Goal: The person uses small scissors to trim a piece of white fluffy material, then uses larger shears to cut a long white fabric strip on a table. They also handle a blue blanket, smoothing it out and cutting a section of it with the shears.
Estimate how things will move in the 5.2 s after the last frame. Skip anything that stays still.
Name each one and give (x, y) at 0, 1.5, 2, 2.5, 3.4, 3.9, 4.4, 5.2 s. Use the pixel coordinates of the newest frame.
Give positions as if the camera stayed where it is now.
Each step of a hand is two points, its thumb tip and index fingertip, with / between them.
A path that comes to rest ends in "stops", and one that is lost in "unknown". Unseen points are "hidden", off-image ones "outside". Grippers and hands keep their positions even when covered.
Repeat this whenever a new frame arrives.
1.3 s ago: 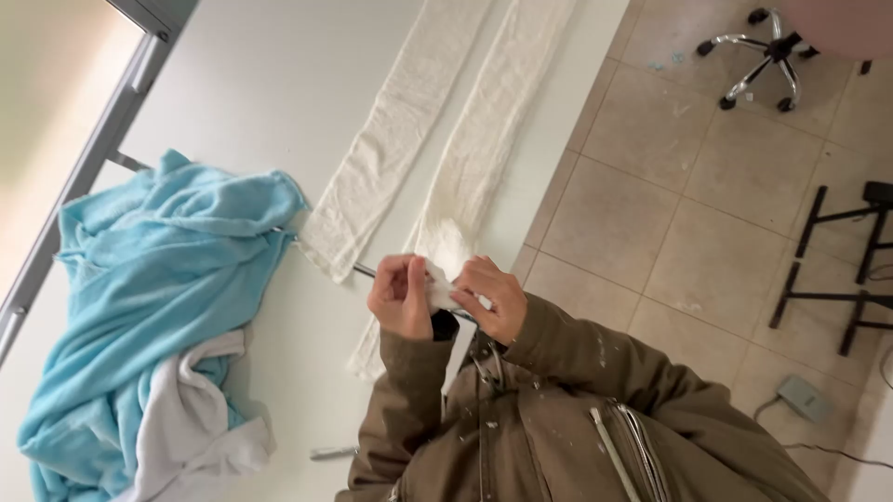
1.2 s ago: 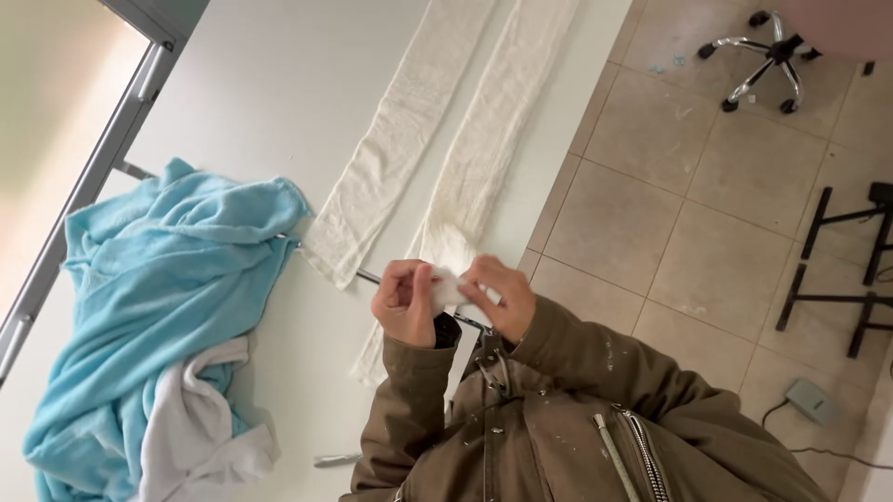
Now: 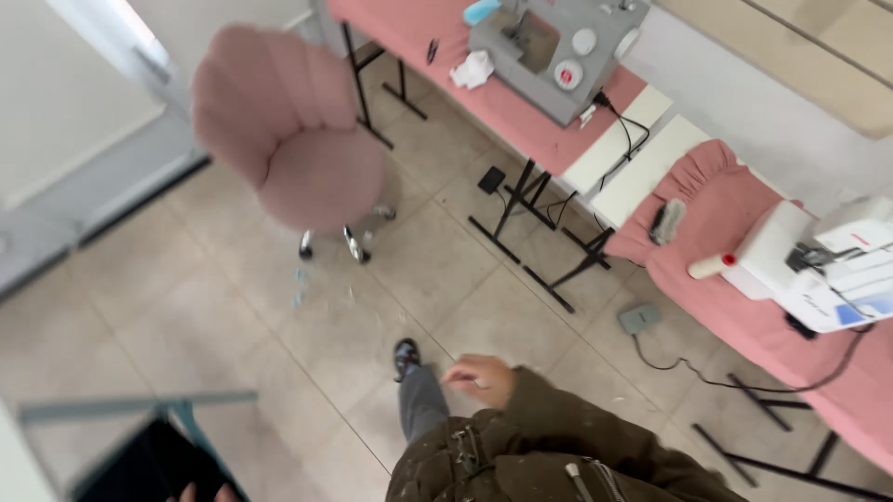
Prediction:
small dark thread snips: (433, 52) hidden hidden hidden outside outside outside hidden
right hand: (454, 381)/(449, 377) (531, 68)/(531, 78) (564, 307)/(569, 309) outside outside outside outside outside

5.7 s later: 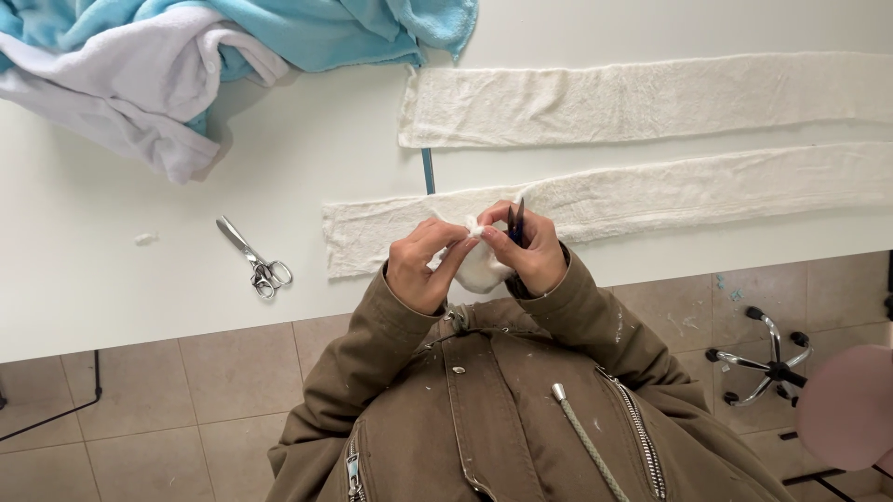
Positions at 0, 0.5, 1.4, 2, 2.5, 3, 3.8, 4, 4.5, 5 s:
white fluffy fabric piece: (479, 254) (483, 264) (491, 259) (501, 223) (500, 226) (510, 228) (528, 250) (507, 246) (512, 246) (514, 229)
small dark thread snips: (516, 223) (512, 215) (494, 211) (510, 266) (508, 269) (500, 260) (550, 224) (522, 230) (521, 222) (518, 279)
left hand: (469, 243)/(466, 235) (469, 252)/(472, 244) (474, 254)/(466, 248) (473, 254)/(457, 250) (473, 259)/(462, 253) (475, 264)/(473, 258) (469, 258)/(470, 253) (487, 258)/(482, 242) (481, 255)/(481, 241) (474, 252)/(473, 236)
right hand: (486, 233)/(483, 231) (489, 232)/(483, 230) (478, 228)/(471, 228) (497, 282)/(493, 260) (497, 280)/(493, 267) (498, 267)/(496, 284) (509, 221)/(523, 217) (488, 238)/(501, 228) (488, 236)/(488, 228) (508, 285)/(501, 267)

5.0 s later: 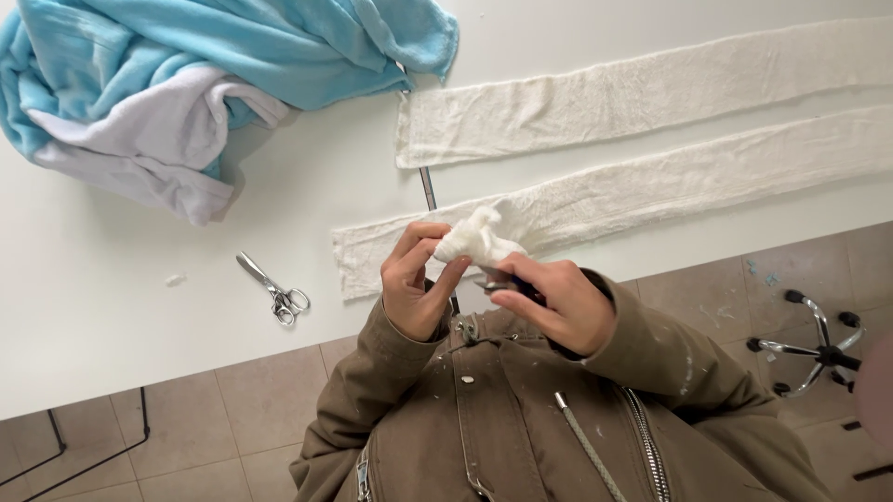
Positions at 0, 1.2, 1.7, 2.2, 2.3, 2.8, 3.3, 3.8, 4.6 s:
white fluffy fabric piece: (476, 240) (482, 254) (487, 275) (455, 249) (461, 246) (457, 245) (454, 247) (471, 245) (460, 243)
small dark thread snips: (511, 286) (545, 264) (535, 250) (532, 265) (520, 272) (495, 251) (481, 258) (503, 253) (466, 287)
left hand: (467, 263)/(464, 249) (476, 279)/(475, 265) (475, 288)/(465, 290) (453, 273)/(451, 258) (451, 272)/(445, 253) (436, 285)/(402, 263) (438, 282)/(430, 270) (439, 285)/(441, 278) (449, 274)/(448, 258)
right hand: (500, 292)/(494, 276) (497, 289)/(504, 263) (494, 258)/(517, 256) (493, 273)/(495, 259) (485, 283)/(483, 274) (458, 259)/(464, 261) (446, 275)/(448, 270) (461, 265)/(464, 244) (463, 298)/(457, 298)

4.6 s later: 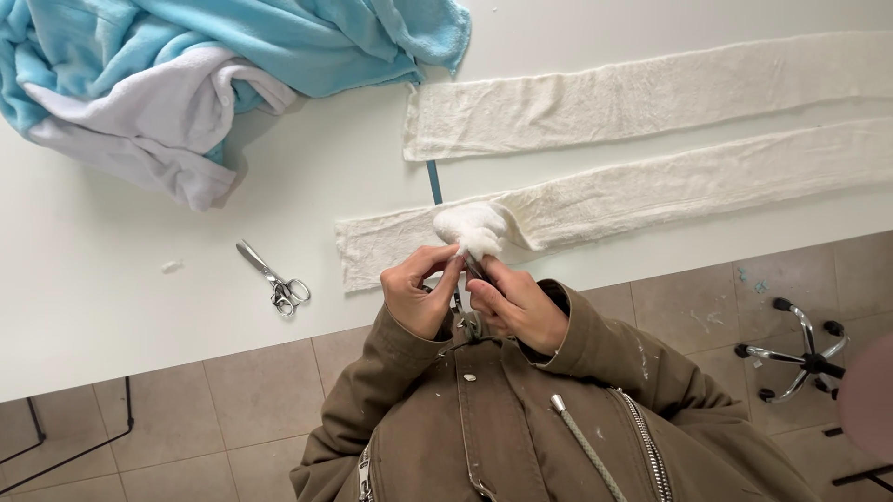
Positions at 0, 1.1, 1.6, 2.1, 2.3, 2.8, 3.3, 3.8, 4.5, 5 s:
small dark thread snips: (477, 273) (517, 244) (524, 257) (520, 249) (534, 245) (497, 274) (497, 274) (499, 276) (533, 274) (533, 254)
right hand: (474, 284)/(467, 285) (475, 271)/(491, 240) (485, 253)/(500, 247) (486, 256)/(499, 247) (510, 262)/(514, 242) (488, 284)/(481, 275) (488, 283)/(483, 283) (492, 285)/(483, 291) (495, 290)/(506, 267) (497, 256)/(506, 243)

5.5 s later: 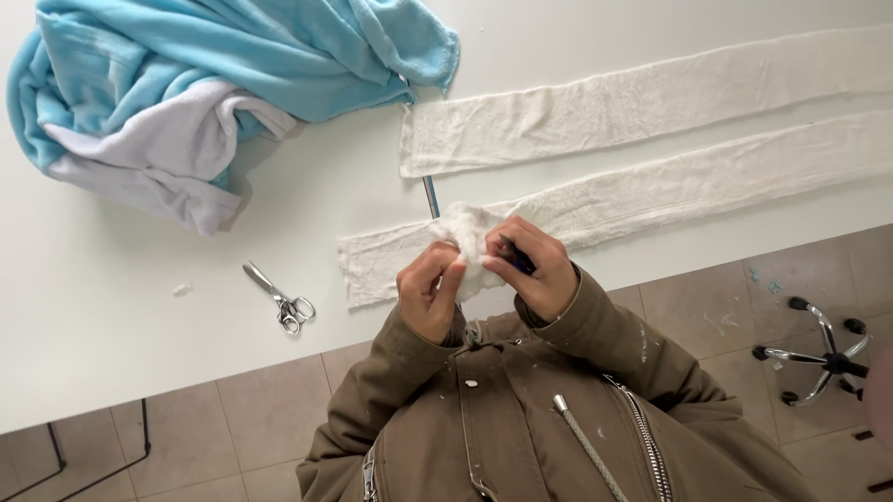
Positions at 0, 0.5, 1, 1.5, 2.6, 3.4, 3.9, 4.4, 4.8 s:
white fluffy fabric piece: (470, 244) (482, 229) (480, 231) (480, 235) (490, 261) (509, 236) (510, 237) (511, 249) (504, 257)
small dark thread snips: (516, 255) (498, 280) (495, 277) (491, 270) (525, 268) (526, 279) (527, 273) (564, 295) (550, 253)
left hand: (462, 260)/(462, 268) (469, 260)/(467, 250) (465, 261)/(466, 251) (470, 266)/(470, 257) (475, 262)/(475, 272) (502, 264)/(494, 250) (508, 272)/(504, 260) (496, 265)/(497, 257) (485, 259)/(488, 255)
right hand: (485, 265)/(493, 252) (484, 296)/(485, 276) (489, 286)/(480, 279) (497, 276)/(492, 296) (496, 270)/(506, 258) (522, 287)/(516, 264) (526, 277)/(512, 284) (531, 300)/(528, 283) (515, 258)/(526, 253)

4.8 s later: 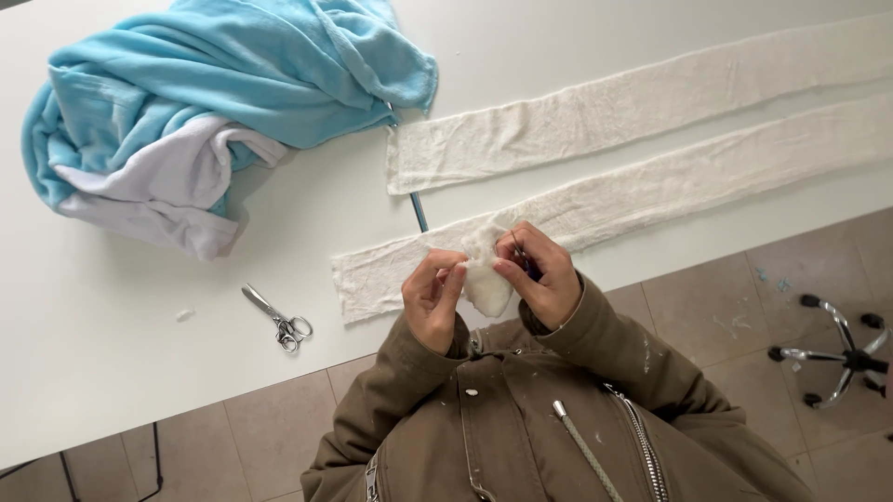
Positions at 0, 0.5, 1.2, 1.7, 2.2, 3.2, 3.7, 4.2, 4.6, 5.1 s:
white fluffy fabric piece: (483, 266) (477, 265) (486, 241) (487, 240) (480, 257) (476, 255) (488, 247) (490, 242) (489, 243) (482, 256)
small dark thread snips: (526, 259) (512, 262) (482, 277) (479, 267) (513, 254) (517, 244) (492, 292) (492, 285) (487, 277) (533, 261)
left hand: (464, 269)/(468, 266) (466, 265)/(463, 275) (460, 255)/(461, 254) (464, 259)/(466, 263) (467, 265)/(467, 270) (459, 249)/(463, 255) (462, 250)/(463, 253) (472, 254)/(463, 262) stops
right hand: (492, 266)/(504, 261) (486, 275)/(495, 270) (477, 288)/(462, 286) (487, 278)/(473, 294) (483, 270)/(499, 258) (496, 257)/(501, 253) (497, 278)/(476, 309) (499, 272)/(486, 301) (497, 274)/(490, 301) (492, 276)/(499, 265)

